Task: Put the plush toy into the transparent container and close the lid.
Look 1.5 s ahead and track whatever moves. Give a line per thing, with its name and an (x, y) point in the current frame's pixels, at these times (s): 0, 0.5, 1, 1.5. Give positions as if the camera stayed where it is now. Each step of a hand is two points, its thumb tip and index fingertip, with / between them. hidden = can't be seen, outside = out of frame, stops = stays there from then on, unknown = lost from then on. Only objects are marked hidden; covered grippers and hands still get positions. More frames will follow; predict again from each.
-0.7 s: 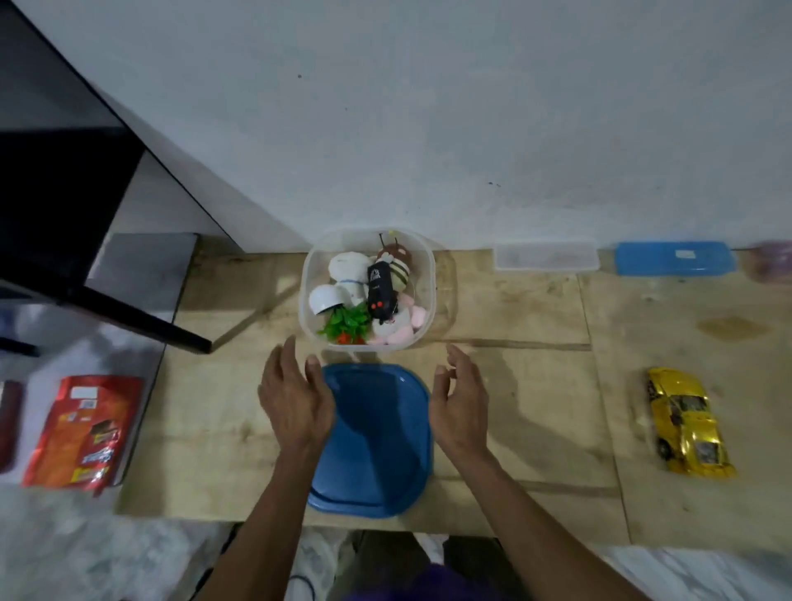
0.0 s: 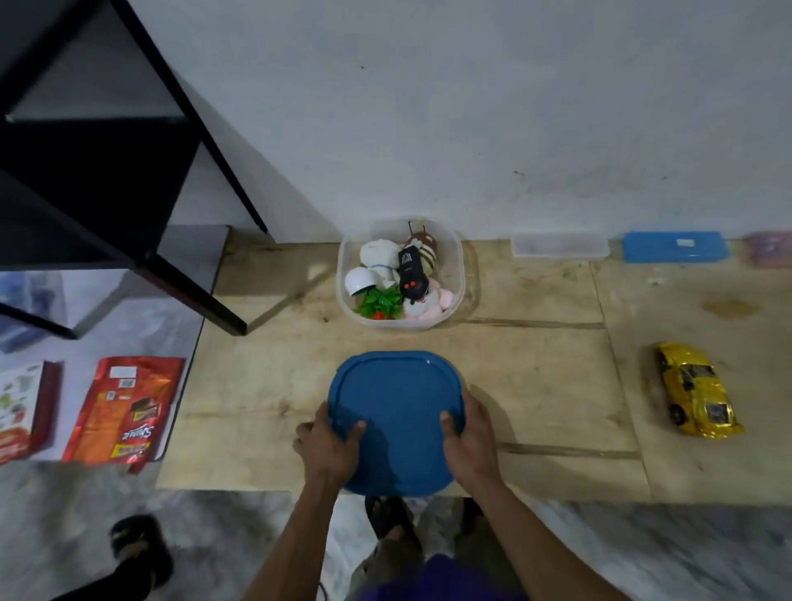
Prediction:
blue plastic lid: (396, 421) (396, 335) (400, 258) (396, 260)
left hand: (359, 421)/(322, 404) (370, 338)/(322, 311) (378, 265)/(340, 250) (374, 265)/(338, 244)
right hand: (445, 411)/(463, 388) (457, 328)/(485, 307) (449, 257)/(470, 243) (433, 265)/(463, 244)

